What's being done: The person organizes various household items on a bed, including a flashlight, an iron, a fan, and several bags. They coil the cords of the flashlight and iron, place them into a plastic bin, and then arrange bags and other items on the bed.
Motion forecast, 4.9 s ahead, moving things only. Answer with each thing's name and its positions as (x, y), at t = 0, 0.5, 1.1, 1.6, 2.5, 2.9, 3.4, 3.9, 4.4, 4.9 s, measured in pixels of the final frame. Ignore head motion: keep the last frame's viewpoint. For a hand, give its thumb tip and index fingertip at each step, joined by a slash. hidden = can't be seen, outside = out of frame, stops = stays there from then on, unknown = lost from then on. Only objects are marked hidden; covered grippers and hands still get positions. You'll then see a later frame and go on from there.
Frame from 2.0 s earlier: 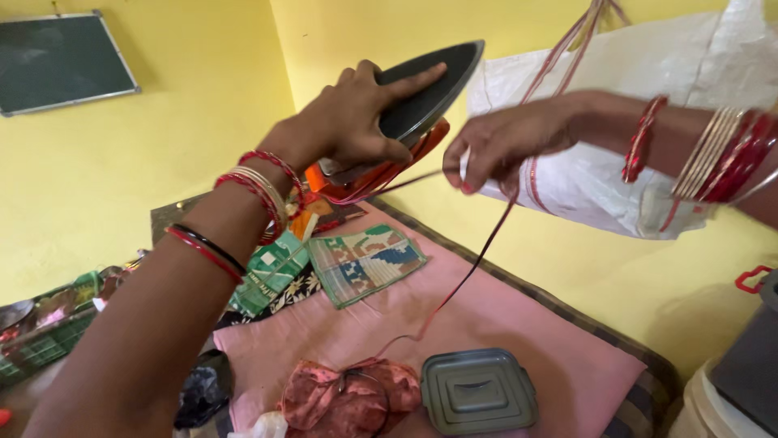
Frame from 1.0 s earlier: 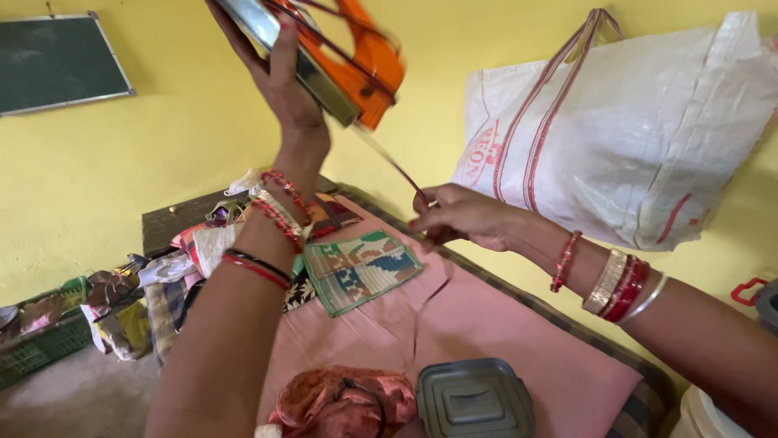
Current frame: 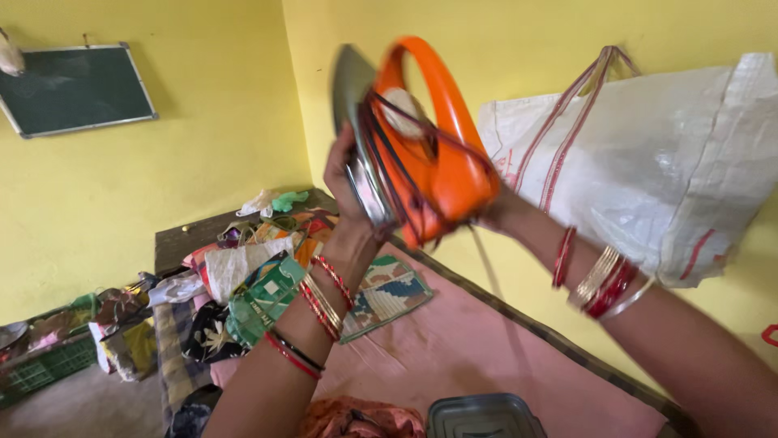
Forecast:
orange clothes iron with cord: (413, 152) (392, 180) (485, 176) outside outside outside hidden hidden hidden hidden
salmon patterned cloth: (362, 420) (362, 420) (362, 420) (362, 420) (362, 420) (362, 420) (362, 420) (362, 420) outside (341, 430)
left hand: (346, 133)/(382, 119) (401, 200)/(377, 118) (428, 150)/(472, 144) outside outside/(760, 320) outside (710, 388)/(727, 364) outside/(403, 405) outside outside
right hand: (434, 160)/(422, 168) (434, 212)/(448, 199) (526, 185)/(511, 181) outside/(726, 230) outside outside (719, 344)/(727, 333) (435, 432)/(440, 406) outside outside

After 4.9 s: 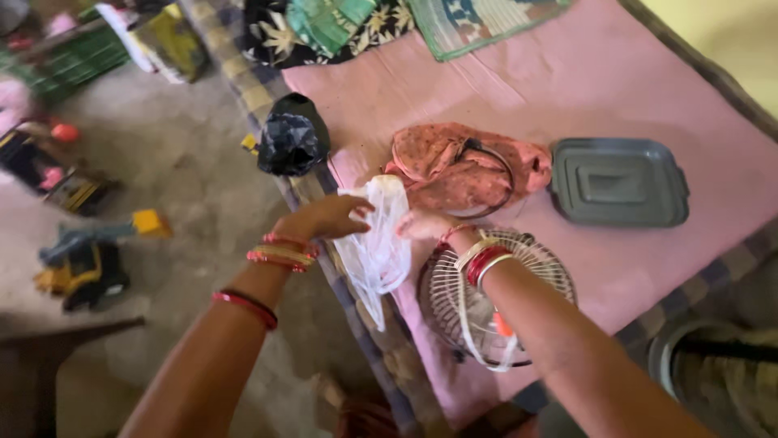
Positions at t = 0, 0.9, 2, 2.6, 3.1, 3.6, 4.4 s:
black and brown belt: (504, 176) (504, 176) (453, 222) (430, 198) outside outside outside
white plastic bag: (374, 241) outside (379, 67) stops
left hand: (368, 233)/(372, 213) outside (413, 76)/(427, 75) (422, 130)/(437, 130) outside outside outside
right hand: (397, 239)/(397, 233) outside (466, 142)/(482, 140) (455, 177)/(458, 182) outside outside outside

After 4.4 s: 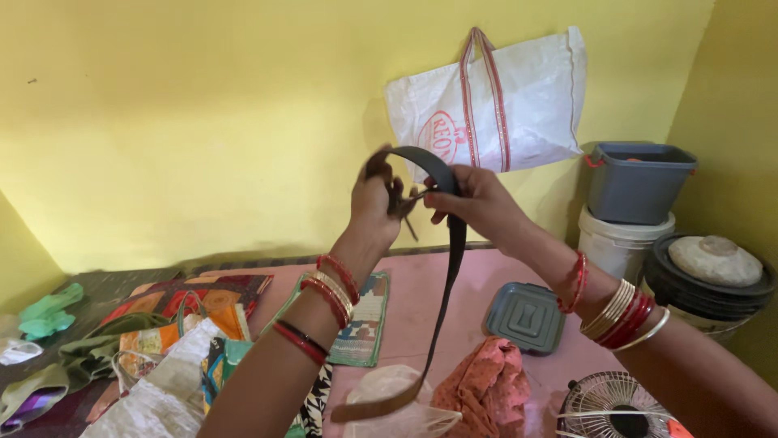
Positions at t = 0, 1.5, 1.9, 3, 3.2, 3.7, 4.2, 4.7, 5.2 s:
black and brown belt: (438, 173) (467, 220) (393, 212) (496, 308) (550, 278) outside outside outside outside
left hand: (389, 175)/(390, 151) (455, 221)/(436, 171) (397, 215)/(402, 233) (503, 309)/(480, 333) (561, 307)/(543, 318) outside outside outside outside
right hand: (427, 200)/(425, 187) (431, 195)/(434, 198) (386, 191)/(389, 205) (570, 333)/(574, 303) (670, 338)/(676, 303) outside outside outside outside

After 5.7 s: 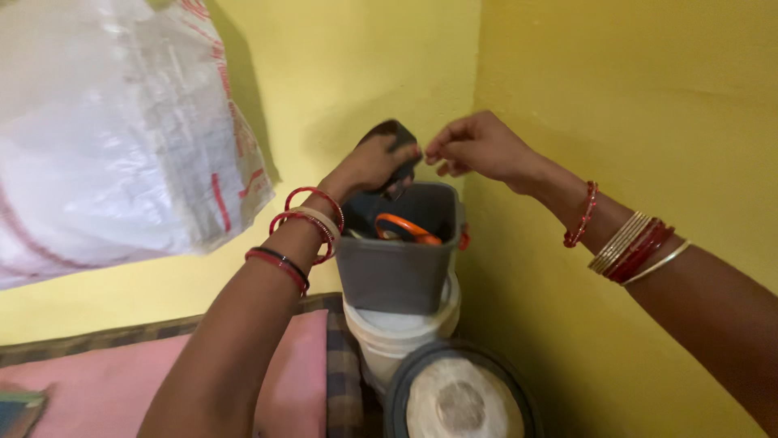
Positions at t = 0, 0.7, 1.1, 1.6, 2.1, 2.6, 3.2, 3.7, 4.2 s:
dark grey plastic lid: outside outside outside outside outside (243, 238) (395, 206) (388, 210) (394, 215)
black and brown belt: (391, 152) (373, 226) hidden hidden hidden hidden hidden hidden hidden
left hand: (417, 147)/(398, 148) (386, 214)/(384, 207) (265, 370)/(261, 349) outside outside (196, 199)/(170, 167) (354, 185)/(326, 191) (350, 186)/(333, 178) (353, 192)/(329, 204)
right hand: (441, 142)/(432, 149) (383, 214)/(381, 214) (264, 347)/(260, 348) outside outside (312, 198)/(305, 152) (430, 175)/(445, 171) (432, 184)/(443, 177) (433, 189)/(459, 198)

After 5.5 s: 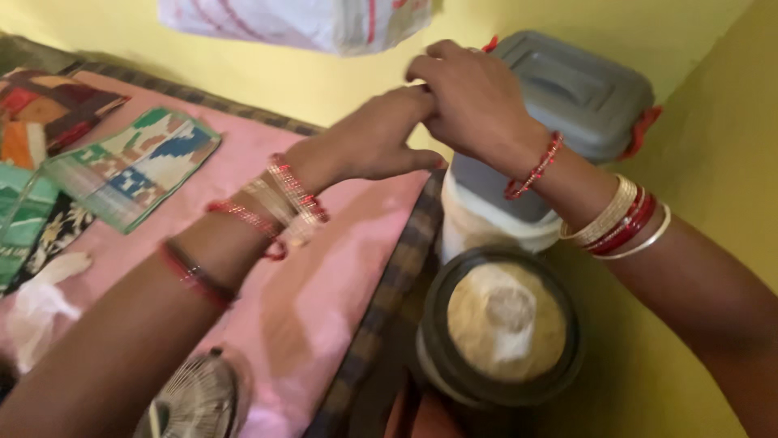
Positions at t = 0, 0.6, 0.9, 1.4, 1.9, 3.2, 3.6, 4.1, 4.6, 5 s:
left hand: (436, 167)/(439, 120) outside/(41, 407) outside outside outside outside outside/(11, 421) outside outside outside
right hand: (426, 111)/(416, 80) (27, 397)/outside outside outside outside outside (41, 406)/(50, 411) outside outside outside

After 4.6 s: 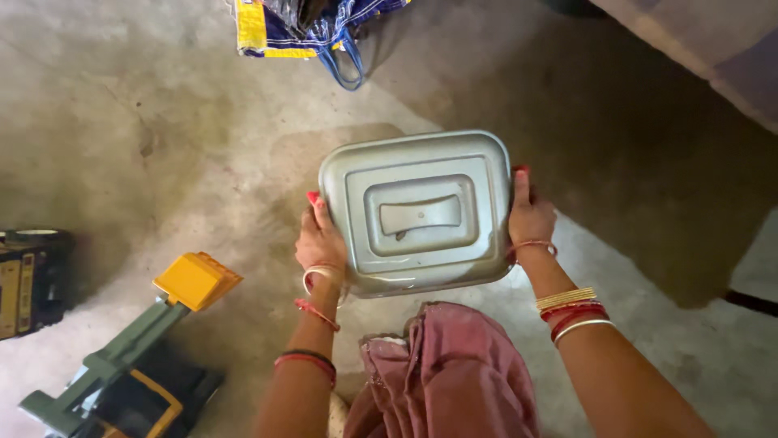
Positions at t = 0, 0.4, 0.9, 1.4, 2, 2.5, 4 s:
grey plastic bin with red handles: (417, 225) (491, 206) stops
light grey plastic lid: (417, 213) (430, 227) (379, 228) (225, 172) (253, 241) (181, 187) (726, 35)
left hand: (319, 204)/(313, 205) (328, 233)/(321, 251) (274, 230)/(310, 226) (188, 234)/(167, 230) (193, 196)/(209, 219) (138, 214)/(172, 225) outside
right hand: (520, 175)/(521, 191) (511, 143)/(520, 147) (382, 183)/(384, 153) (273, 196)/(275, 196) (248, 57)/(234, 19) (302, 255)/(301, 209) outside

